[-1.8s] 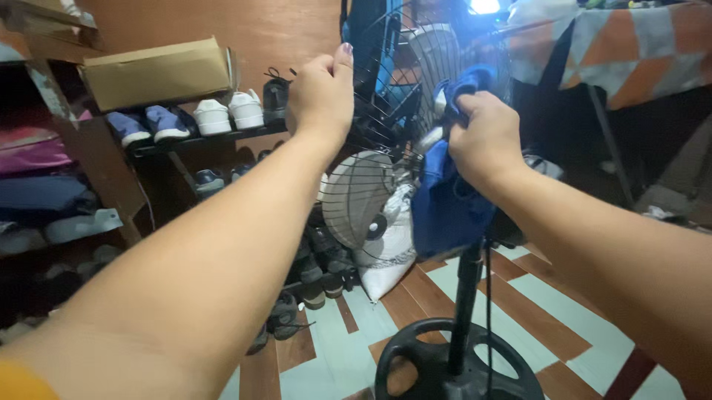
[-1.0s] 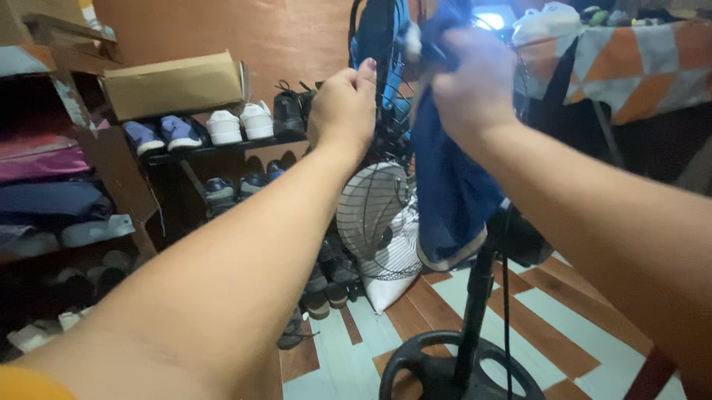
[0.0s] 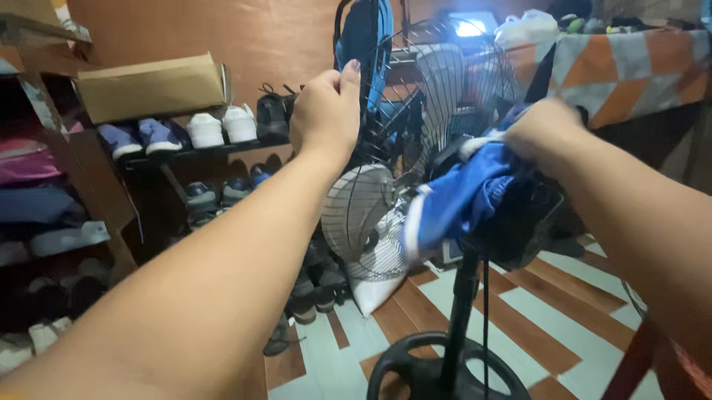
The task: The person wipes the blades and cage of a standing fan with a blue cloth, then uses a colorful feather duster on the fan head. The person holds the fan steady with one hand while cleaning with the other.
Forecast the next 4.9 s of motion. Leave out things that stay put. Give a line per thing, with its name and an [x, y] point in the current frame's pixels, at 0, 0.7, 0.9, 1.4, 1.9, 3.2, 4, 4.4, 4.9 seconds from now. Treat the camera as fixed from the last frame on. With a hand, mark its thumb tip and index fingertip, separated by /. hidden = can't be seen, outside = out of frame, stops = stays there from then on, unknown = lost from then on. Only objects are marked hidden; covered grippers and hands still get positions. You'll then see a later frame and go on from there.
blue cloth with white trim: [467, 189] [453, 226] [456, 209] [512, 242] [629, 233] [466, 280] [477, 320] [488, 320] [525, 200]
black standing fan: [421, 172] [415, 177] [413, 172] [446, 209] [460, 201] [435, 191] [426, 192] [448, 183] [450, 195]
left hand: [357, 56]/[351, 90] [344, 55]/[336, 88] [352, 54]/[328, 57] [461, 181]/[449, 176] [462, 175]/[429, 198] [404, 153]/[443, 184] [388, 146]/[433, 187] [425, 123]/[368, 130] [463, 154]/[452, 145]
right hand: [485, 138]/[484, 116] [477, 179]/[453, 167] [504, 131]/[482, 118] [504, 158]/[485, 157] [597, 112]/[579, 127] [429, 225]/[422, 220] [451, 242]/[473, 213] [469, 244]/[483, 217] [518, 137]/[509, 119]

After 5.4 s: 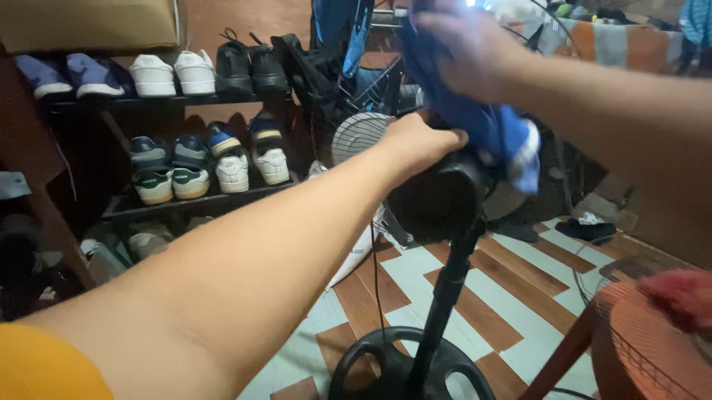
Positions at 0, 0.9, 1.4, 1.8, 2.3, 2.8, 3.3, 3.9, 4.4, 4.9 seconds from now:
blue cloth with white trim: [481, 113] [506, 140] [527, 137] [519, 174] [510, 180] [516, 172] [514, 169] [514, 170] [513, 159] [513, 156]
left hand: [465, 139]/[453, 119] [478, 139]/[451, 128] [468, 137]/[446, 119] [473, 144]/[454, 123] [472, 141]/[448, 125] [474, 138]/[434, 110] [475, 136]/[453, 120] [479, 135]/[451, 112] [475, 137]/[460, 122] [479, 137]/[461, 120]
right hand: [441, 48]/[418, 20] [464, 98]/[423, 89] [471, 54]/[449, 50] [451, 101]/[424, 87] [456, 97]/[463, 95] [460, 94]/[439, 78] [453, 94]/[430, 76] [437, 99]/[429, 89] [452, 98]/[435, 89] [448, 89]/[408, 75]

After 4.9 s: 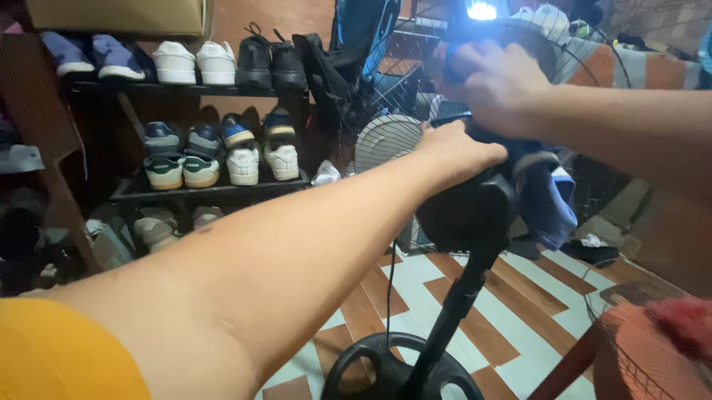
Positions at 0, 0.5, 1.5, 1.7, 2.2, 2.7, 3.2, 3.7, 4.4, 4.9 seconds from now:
blue cloth with white trim: [536, 176] [531, 174] [503, 131] [526, 165] [552, 216] [527, 148] [525, 188] [531, 152] [536, 175] [528, 127]
left hand: [505, 154]/[485, 135] [500, 154]/[482, 139] [502, 159]/[488, 139] [501, 159]/[470, 159] [503, 156]/[480, 148] [504, 153]/[482, 128] [502, 151]/[479, 130] [503, 155]/[483, 137] stops
right hand: [476, 104]/[437, 86] [466, 116]/[435, 96] [438, 58]/[416, 44] [453, 94]/[423, 88] [559, 153]/[524, 150] [529, 22]/[519, 24] [518, 130]/[491, 103] [530, 82]/[507, 63] [518, 119]/[486, 108] [523, 64]/[498, 26]

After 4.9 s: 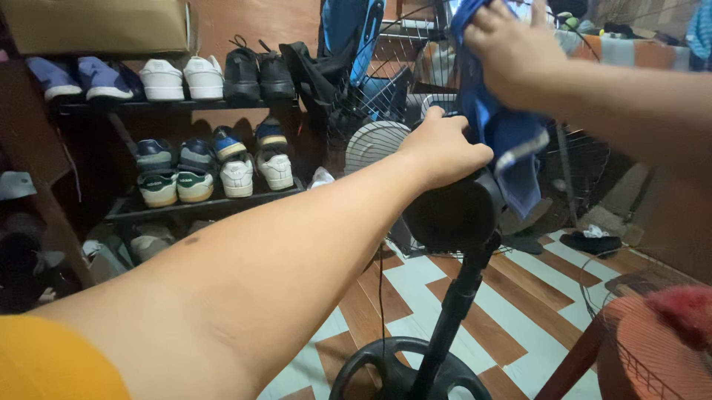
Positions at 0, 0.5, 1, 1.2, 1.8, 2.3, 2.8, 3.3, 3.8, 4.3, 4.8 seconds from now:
blue cloth with white trim: [506, 122] [525, 129] [512, 198] [520, 183] [506, 220] [518, 156] [520, 161] [520, 167] [513, 161] [519, 192] [521, 207]
left hand: [485, 155]/[463, 131] [484, 152]/[464, 136] [481, 153]/[462, 140] [480, 154]/[461, 142] [481, 153]/[463, 130] [483, 156]/[456, 134] [484, 155]/[454, 128] [496, 158]/[460, 122] [488, 154]/[454, 139] [488, 155]/[472, 128] [478, 138]/[446, 122]
right hand: [496, 61]/[469, 26] [531, 64]/[520, 19] [530, 162]/[495, 140] [543, 142]/[521, 111] [478, 139]/[475, 127] [479, 77]/[458, 68] [440, 107]/[446, 112] [458, 118]/[456, 114] [472, 118]/[471, 111] [504, 127]/[502, 112] [513, 148]/[470, 125]

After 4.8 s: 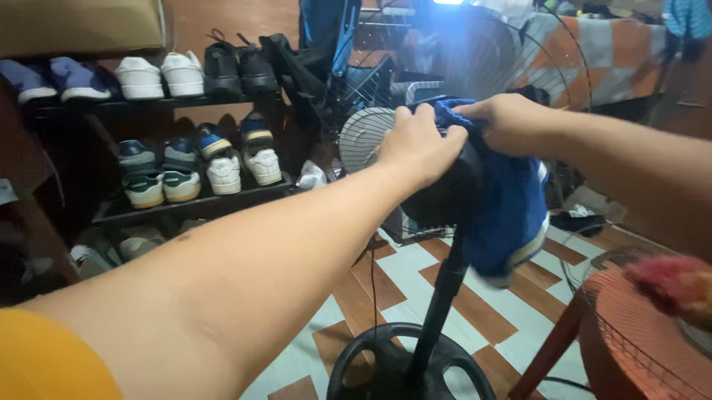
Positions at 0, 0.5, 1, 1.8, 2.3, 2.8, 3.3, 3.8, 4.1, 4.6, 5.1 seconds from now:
blue cloth with white trim: [504, 194] [515, 183] [504, 208] [503, 202] [512, 198] [516, 195] [499, 200] [490, 185] [482, 216] [496, 204] [499, 223]
black standing fan: [439, 193] [442, 196] [440, 193] [444, 194] [448, 190] [455, 188] [430, 176] [423, 185] stops
left hand: [459, 128]/[428, 113] [463, 137]/[434, 118] [465, 140]/[434, 118] [466, 138]/[443, 113] [471, 139]/[449, 108] [480, 142]/[461, 110] [464, 145]/[405, 88] [467, 160]/[420, 99] [465, 167]/[420, 89] [466, 170]/[410, 102] [474, 160]/[415, 93]
right hand: [495, 136]/[452, 116] [463, 135]/[445, 121] [502, 156]/[490, 143] [463, 130]/[457, 129] [480, 133]/[454, 116] [483, 141]/[450, 116] [510, 124]/[492, 107] [457, 113]/[438, 81] [475, 167]/[458, 133] [464, 158]/[441, 120] [504, 163]/[482, 134]

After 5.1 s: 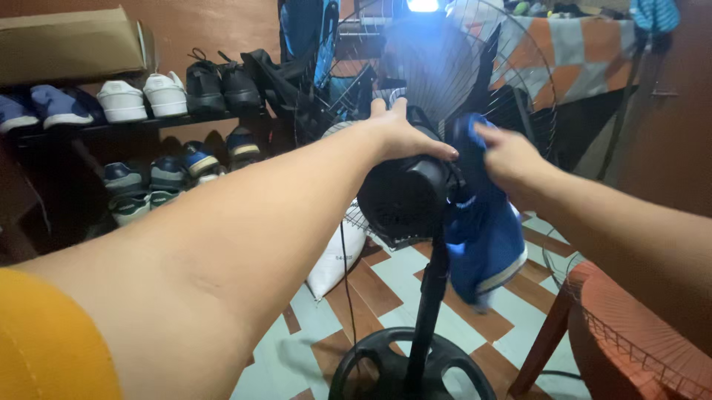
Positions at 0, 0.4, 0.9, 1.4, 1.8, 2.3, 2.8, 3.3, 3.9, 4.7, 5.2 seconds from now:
blue cloth with white trim: [483, 220] [486, 180] [463, 110] [460, 104] [473, 132] [473, 151] [479, 151] [504, 116] [496, 115] [524, 127] [480, 194]
left hand: [452, 161]/[393, 100] [445, 167]/[420, 141] [449, 172]/[393, 108] [449, 167]/[392, 108] [449, 166]/[392, 105] [449, 165]/[395, 103] [451, 165]/[392, 108] [453, 167]/[394, 101] [444, 164]/[388, 104] [446, 163]/[392, 105] [436, 163]/[384, 106]
right hand: [483, 162]/[460, 135] [411, 117]/[402, 96] [424, 50]/[426, 21] [437, 63]/[410, 24] [453, 99]/[443, 96] [461, 145]/[449, 123] [461, 134]/[458, 117] [488, 57]/[491, 30] [471, 37]/[490, 17] [500, 47]/[490, 18] [480, 146]/[485, 125]

